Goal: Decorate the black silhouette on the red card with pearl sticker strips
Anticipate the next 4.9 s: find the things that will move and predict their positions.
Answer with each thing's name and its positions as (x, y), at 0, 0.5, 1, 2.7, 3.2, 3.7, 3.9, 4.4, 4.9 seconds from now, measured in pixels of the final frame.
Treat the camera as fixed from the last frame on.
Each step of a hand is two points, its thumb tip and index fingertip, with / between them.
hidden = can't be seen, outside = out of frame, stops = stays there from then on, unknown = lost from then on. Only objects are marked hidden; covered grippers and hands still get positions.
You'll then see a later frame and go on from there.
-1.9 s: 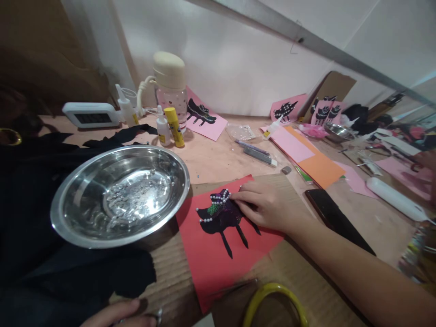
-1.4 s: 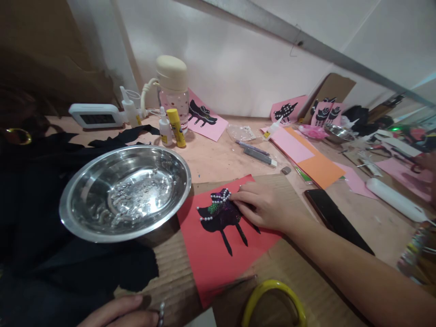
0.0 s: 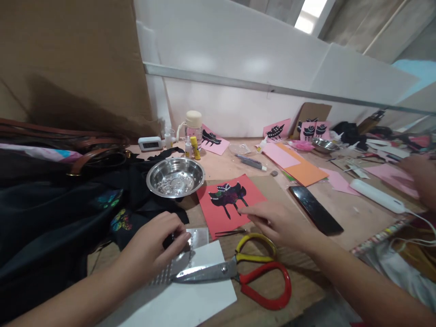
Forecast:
scissors with red and yellow handles: (232, 269) (232, 269) (233, 270) (248, 261) (249, 261) (250, 261) (256, 241) (235, 230) (230, 233)
pearl sticker sheet: (174, 261) (174, 260) (167, 260) (166, 267) (165, 264) (165, 264) stops
left hand: (188, 231)/(182, 244) (180, 226)/(177, 240) (177, 221)/(182, 218) (181, 237)/(183, 240) (179, 233)/(183, 233) (181, 229)/(182, 231) (180, 230)/(182, 233) (179, 232)/(181, 234) (179, 233)/(181, 237)
right hand: (252, 217)/(239, 213) (267, 277)/(243, 256) (271, 274)/(236, 257) (265, 266)/(247, 254) unknown

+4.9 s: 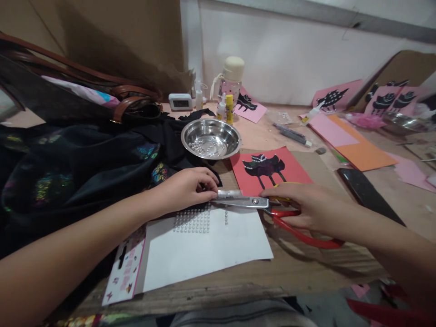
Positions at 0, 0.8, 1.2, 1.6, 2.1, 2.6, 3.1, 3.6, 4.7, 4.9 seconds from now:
scissors with red and yellow handles: (266, 203) (280, 219) (267, 236) stops
pearl sticker sheet: (198, 218) (198, 218) (198, 223) (215, 219) (219, 219) (217, 217) (201, 221) stops
left hand: (216, 194)/(216, 198) (216, 188)/(216, 189) (228, 192)/(227, 191) (235, 218)/(242, 209) (237, 219)/(244, 211) (236, 227)/(238, 200) (218, 187)/(219, 184) (215, 186)/(216, 183) stops
right hand: (276, 215)/(258, 198) (295, 235)/(269, 211) (290, 244)/(270, 234) (253, 236)/(249, 228) (250, 227)/(244, 224) (258, 203)/(253, 204) (259, 168)/(255, 169) (256, 168)/(253, 170) (261, 172)/(255, 172) (260, 171)/(255, 172)

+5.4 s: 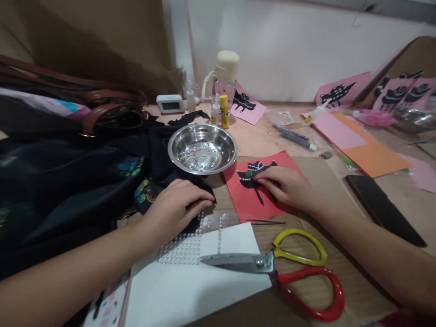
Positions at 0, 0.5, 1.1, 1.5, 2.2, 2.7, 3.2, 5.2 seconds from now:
scissors with red and yellow handles: (269, 263) (269, 263) (269, 263) (269, 263) (269, 263) (269, 263) (269, 263) (293, 232)
pearl sticker sheet: (189, 243) (196, 247) (212, 240) (199, 242) (212, 240) (197, 240) (198, 242) (190, 238)
left hand: (210, 200)/(212, 202) (207, 232)/(204, 225) (202, 227)/(207, 225) (207, 220)/(209, 218) (203, 226)/(205, 227) (210, 220)/(214, 217) (207, 222)/(212, 220) (209, 212)/(210, 213)
right hand: (261, 180)/(254, 180) (250, 282)/(240, 271) (247, 275)/(240, 269) (245, 274)/(239, 268) (245, 273)/(240, 269) (246, 273)/(239, 268) (247, 274)/(240, 268) (305, 252)/(290, 226)

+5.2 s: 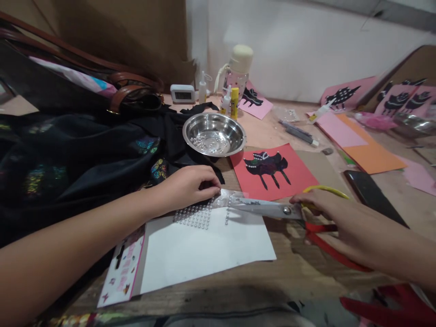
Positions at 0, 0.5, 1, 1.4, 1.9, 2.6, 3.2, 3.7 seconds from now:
scissors with red and yellow handles: (294, 212) (275, 201) (271, 203) (271, 204) (270, 205) (285, 236) (270, 236) (270, 236)
pearl sticker sheet: (200, 213) (200, 213) (199, 215) (198, 215) (198, 215) (197, 215) (218, 215) (212, 208)
left hand: (219, 190)/(219, 193) (219, 188)/(219, 191) (220, 191)/(221, 194) (220, 192)/(221, 195) (220, 194)/(221, 196) (220, 189)/(219, 192) (233, 196)/(233, 196) (232, 206)/(238, 205)
right hand: (304, 228)/(291, 207) (284, 216)/(272, 194) (280, 217)/(267, 198) (280, 219)/(267, 200) (277, 225)/(267, 204) (299, 249)/(278, 230) (270, 213)/(266, 212) (241, 208)/(237, 208)

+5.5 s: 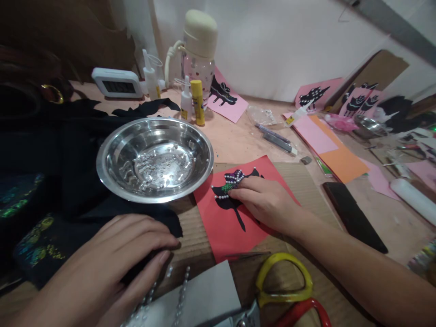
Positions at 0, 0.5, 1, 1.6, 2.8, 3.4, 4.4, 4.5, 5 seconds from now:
scissors with red and yellow handles: (255, 313) (255, 313) (255, 313) (255, 313) (263, 294) (286, 276) (259, 259) stops
pearl sticker sheet: (153, 304) (153, 304) (153, 304) (147, 321) (136, 304) (136, 302) (134, 305) stops
left hand: (166, 253)/(175, 247) (167, 253)/(176, 250) (165, 257)/(179, 250) (154, 282)/(173, 270) (158, 254)/(170, 254) (160, 264)/(171, 256) (160, 254)/(166, 257) stops
right hand: (240, 194)/(230, 199) (238, 198)/(230, 196) (237, 197)/(228, 197) (269, 248)/(257, 237) (302, 318)/(265, 286) (296, 304)/(284, 258) unknown

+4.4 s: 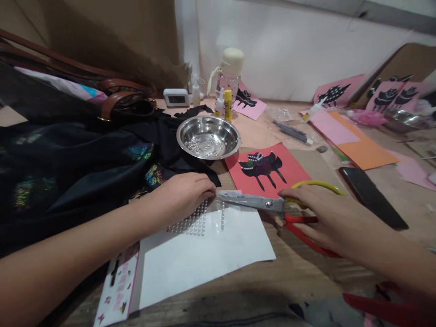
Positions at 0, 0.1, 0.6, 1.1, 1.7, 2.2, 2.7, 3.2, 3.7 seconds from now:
scissors with red and yellow handles: (274, 204) (273, 204) (273, 205) (264, 205) (263, 207) (272, 244) (276, 245) stops
pearl sticker sheet: (195, 220) (194, 220) (194, 219) (195, 220) (195, 221) (194, 219) (210, 215) (213, 219) (214, 213)
left hand: (210, 192)/(212, 197) (211, 190)/(213, 195) (210, 191)/(212, 195) (208, 192)/(212, 196) (209, 191)/(211, 195) (214, 185)/(215, 188) (230, 203)/(233, 200) (229, 206)/(236, 196) (227, 217)/(237, 202)

